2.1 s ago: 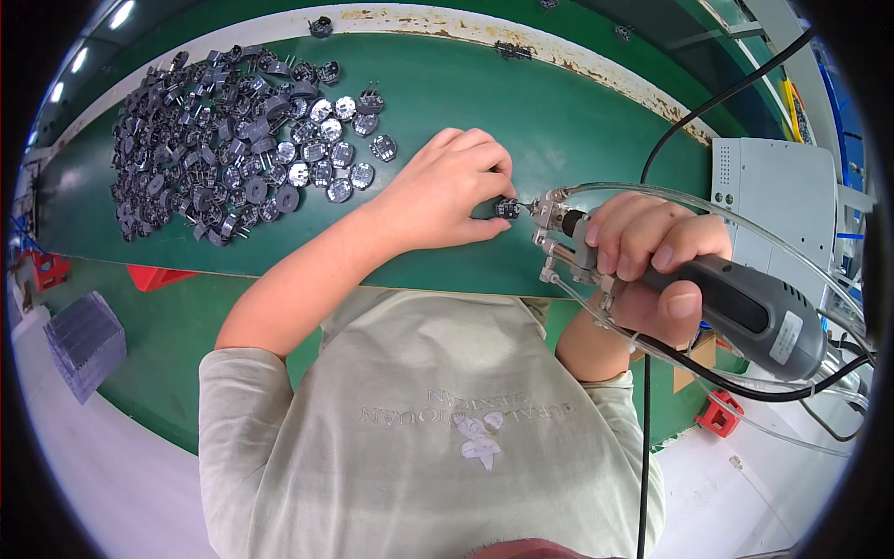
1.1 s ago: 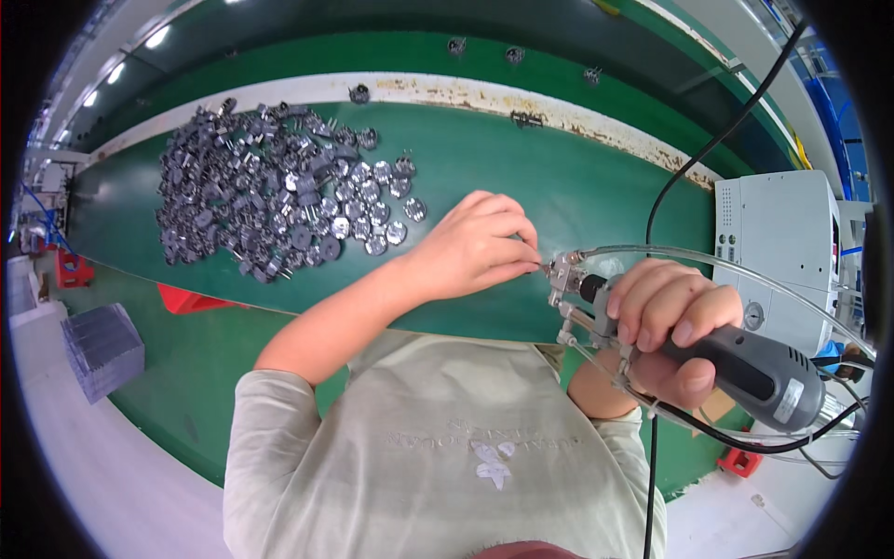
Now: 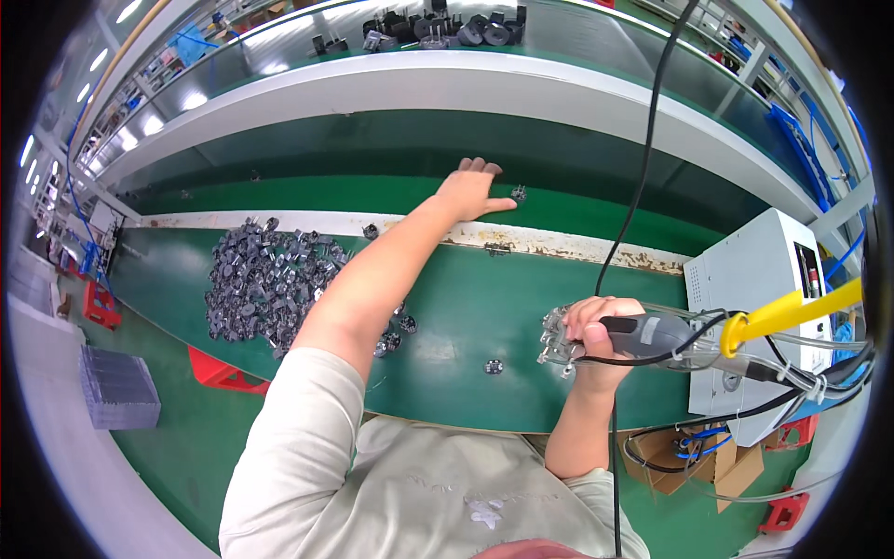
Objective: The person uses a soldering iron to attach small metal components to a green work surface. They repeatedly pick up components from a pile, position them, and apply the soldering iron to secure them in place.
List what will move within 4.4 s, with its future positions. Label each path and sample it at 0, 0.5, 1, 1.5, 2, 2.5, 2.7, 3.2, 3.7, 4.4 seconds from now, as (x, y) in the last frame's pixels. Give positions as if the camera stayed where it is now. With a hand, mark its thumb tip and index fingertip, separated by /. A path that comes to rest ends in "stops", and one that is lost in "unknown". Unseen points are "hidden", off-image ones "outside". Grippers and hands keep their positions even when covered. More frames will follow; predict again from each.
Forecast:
grey electric screwdriver with feed tube: (636, 334) (652, 323) (564, 313) (555, 321) (648, 371) (637, 362) (629, 370) (607, 375) (594, 379) (587, 379)
small round black and metal component: (518, 193) hidden hidden hidden (492, 308) (480, 321) (485, 329) stops
left hand: (512, 203)/(497, 168) (504, 193)/(487, 192) (409, 271)/(391, 272) (441, 266)/(429, 264) (479, 314)/(492, 296) (479, 330)/(484, 311) (482, 338)/(488, 319) (484, 376)/(491, 357) stops
right hand: (573, 330)/(599, 320) (593, 312)/(611, 308) (514, 330)/(529, 320) (517, 351)/(531, 325) (566, 354)/(590, 355) (575, 354)/(601, 347) (570, 364)/(597, 354) (549, 377)/(576, 364) (541, 383)/(569, 366) (514, 385)/(545, 372)

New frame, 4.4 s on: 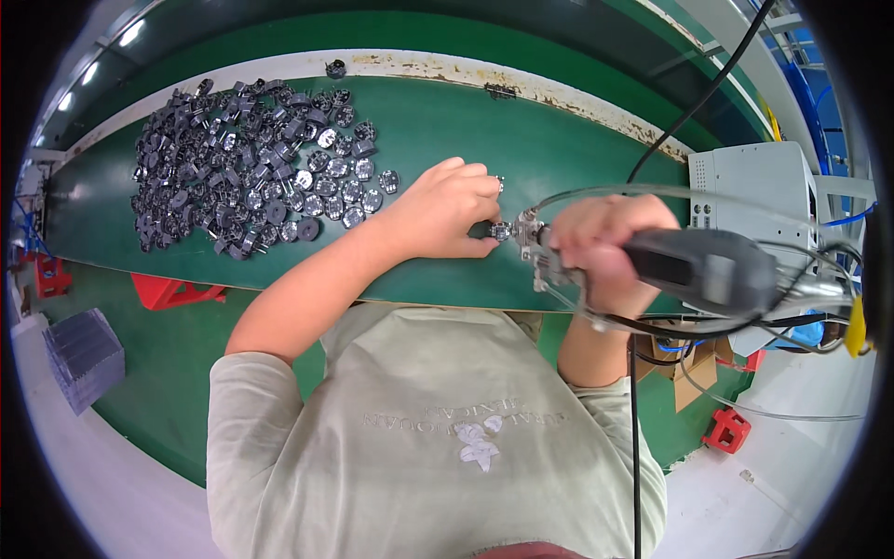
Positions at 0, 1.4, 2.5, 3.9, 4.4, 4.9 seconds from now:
grey electric screwdriver with feed tube: (670, 260) (730, 300) (682, 264) (623, 263) (686, 282) (673, 276)
small round black and metal component: (499, 231) (488, 231) (352, 6) stops
small round black and metal component: (497, 183) (497, 183) (505, 230) stops
left hand: (486, 244)/(489, 223) (466, 234)/(475, 216) (492, 243)/(500, 220) (496, 244)/(495, 225) (490, 243)/(506, 219) (488, 241)/(501, 219)
right hand: (574, 259)/(610, 243) (672, 327)/(675, 279) (607, 254)/(630, 239) (531, 248)/(563, 239) (603, 273)/(632, 259) (597, 270)/(621, 254)

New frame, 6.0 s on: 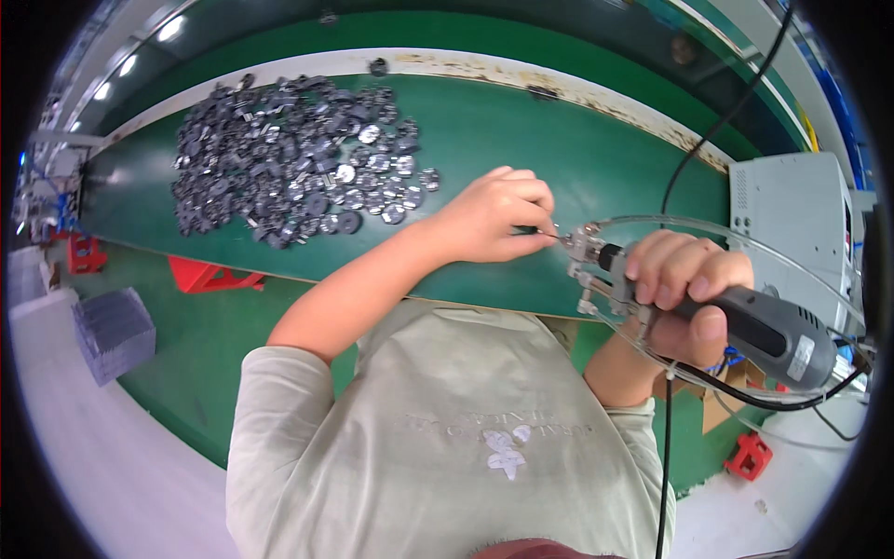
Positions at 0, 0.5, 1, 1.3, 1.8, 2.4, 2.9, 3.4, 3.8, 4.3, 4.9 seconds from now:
grey electric screwdriver with feed tube: (726, 310) (722, 296) (707, 290) (705, 291) (702, 283) (691, 293) (742, 294) (726, 276) (724, 292) (713, 283) (701, 290)
small round black and metal component: (548, 232) (548, 233) (546, 232) (547, 230) (545, 228) (543, 228) (496, 62) (288, 21) stops
small round black and metal component: (379, 67) (379, 67) (379, 67) (379, 67) (379, 67) (379, 67) (379, 67) (400, 67) (537, 239) stops
left hand: (547, 245)/(545, 236) (537, 249)/(557, 209) (531, 245)/(542, 223) (532, 244)/(542, 225) (533, 245)/(541, 226) (533, 248)/(541, 229) (486, 88)/(480, 71) (408, 85)/(407, 67) (530, 250)/(557, 221) (531, 255)/(539, 231) (531, 255)/(540, 233)
right hand: (706, 343)/(705, 286) (670, 299)/(681, 267) (658, 300)/(661, 264) (658, 302)/(660, 264) (656, 299)/(657, 261) (598, 285)/(626, 271) (681, 293)/(699, 257) (652, 265)/(680, 245) (668, 281)/(675, 261) (656, 280)/(671, 257) (615, 272)/(644, 257)

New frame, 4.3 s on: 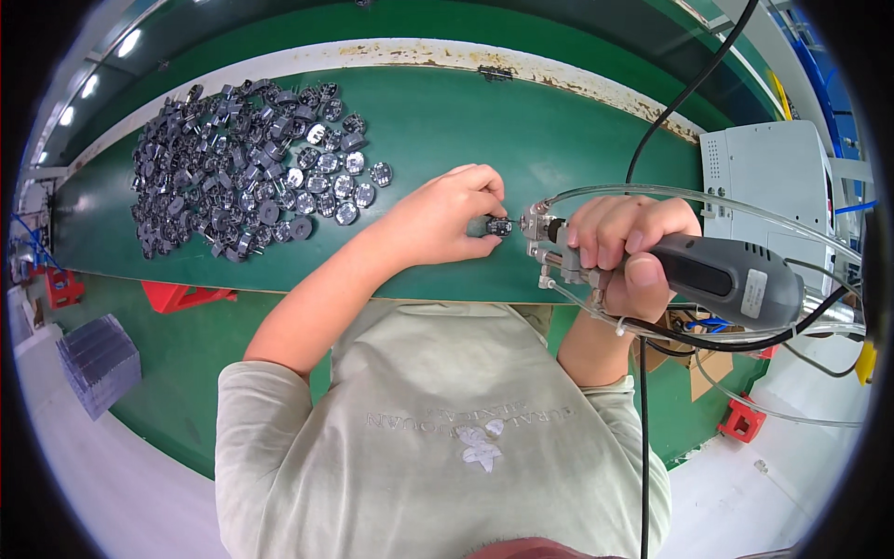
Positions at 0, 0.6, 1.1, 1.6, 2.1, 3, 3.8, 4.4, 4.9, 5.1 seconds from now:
grey electric screwdriver with feed tube: (687, 267) (674, 276) (727, 308) (675, 276) (669, 276) (701, 254) (711, 278) (701, 278) (693, 259) (688, 255)
small round black and metal component: (497, 226) (497, 228) (499, 228) (495, 229) (490, 230) (449, 15) (212, 21) stops
small round black and metal component: (381, 175) (381, 175) (381, 175) (381, 175) (381, 175) (381, 175) (381, 175) (498, 216) stops
left hand: (492, 242)/(499, 217) (492, 242)/(499, 219) (490, 239)/(500, 212) (488, 239)/(500, 216) (489, 238)/(499, 216) (451, 49)/(449, 22) (495, 218)/(495, 184) (489, 238)/(519, 198) stops
right hand: (623, 268)/(639, 240) (576, 262)/(609, 242) (649, 315)/(669, 273) (610, 278)/(616, 250) (607, 287)/(609, 252) (634, 267)/(646, 227) (654, 283)/(663, 247) (655, 292)/(656, 249) (624, 259)/(634, 230) (612, 257)/(631, 229)

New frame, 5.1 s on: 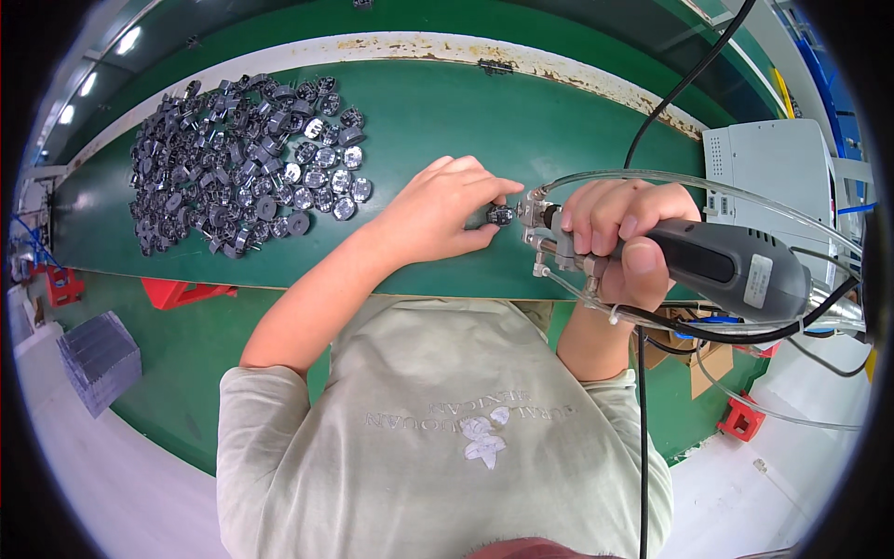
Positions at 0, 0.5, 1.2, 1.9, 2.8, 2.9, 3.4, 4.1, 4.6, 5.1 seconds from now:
grey electric screwdriver with feed tube: (691, 253) (686, 257) (659, 221) (685, 273) (726, 297) (737, 316) (692, 244) (720, 274) (726, 261) (747, 261)
small round black and metal component: (499, 215) (496, 212) (495, 219) (492, 219) (481, 217) (467, 178) (357, 28) stops
small round black and metal component: hidden hidden hidden hidden hidden hidden (357, 123) (477, 212) (510, 209) (510, 209)
left hand: (489, 227)/(516, 190) (487, 228)/(516, 191) (489, 228)/(514, 193) (485, 226)/(519, 186) (476, 212)/(502, 179) (465, 168)/(487, 135) (356, 126)/(357, 101) (472, 184)/(477, 175) (502, 286)/(509, 279) (571, 294)/(576, 281)
right hand: (614, 254)/(633, 225) (638, 268)/(632, 226) (534, 218)/(576, 203) (635, 287)/(630, 243) (680, 315)/(678, 262) (697, 350)/(716, 268) (599, 239)/(645, 227) (647, 255)/(687, 241) (685, 242)/(703, 222) (742, 237)/(722, 238)

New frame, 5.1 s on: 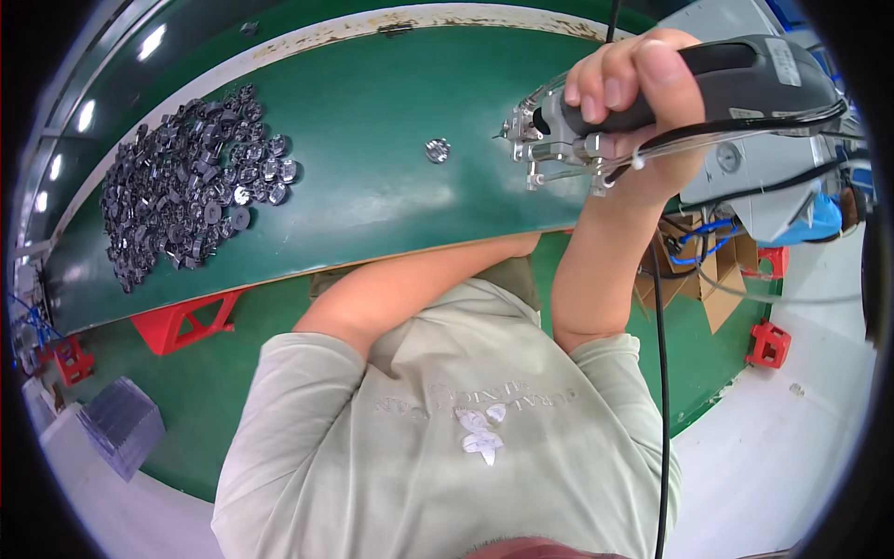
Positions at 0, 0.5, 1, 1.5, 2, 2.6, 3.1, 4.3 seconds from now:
grey electric screwdriver with feed tube: (684, 88) (739, 146) (664, 74) (624, 81) (606, 78) (596, 72) (590, 78) (672, 95)
left hand: (548, 242)/(551, 229) (502, 289)/(495, 280) (365, 139)/(386, 100) (430, 176)/(429, 150) stops
right hand: (662, 60)/(644, 75) (690, 111)/(693, 99) (584, 73)/(611, 54) (548, 106)/(575, 71) (528, 106)/(553, 69) (518, 101)/(549, 68) (516, 107)/(545, 67) (535, 114)/(585, 89)

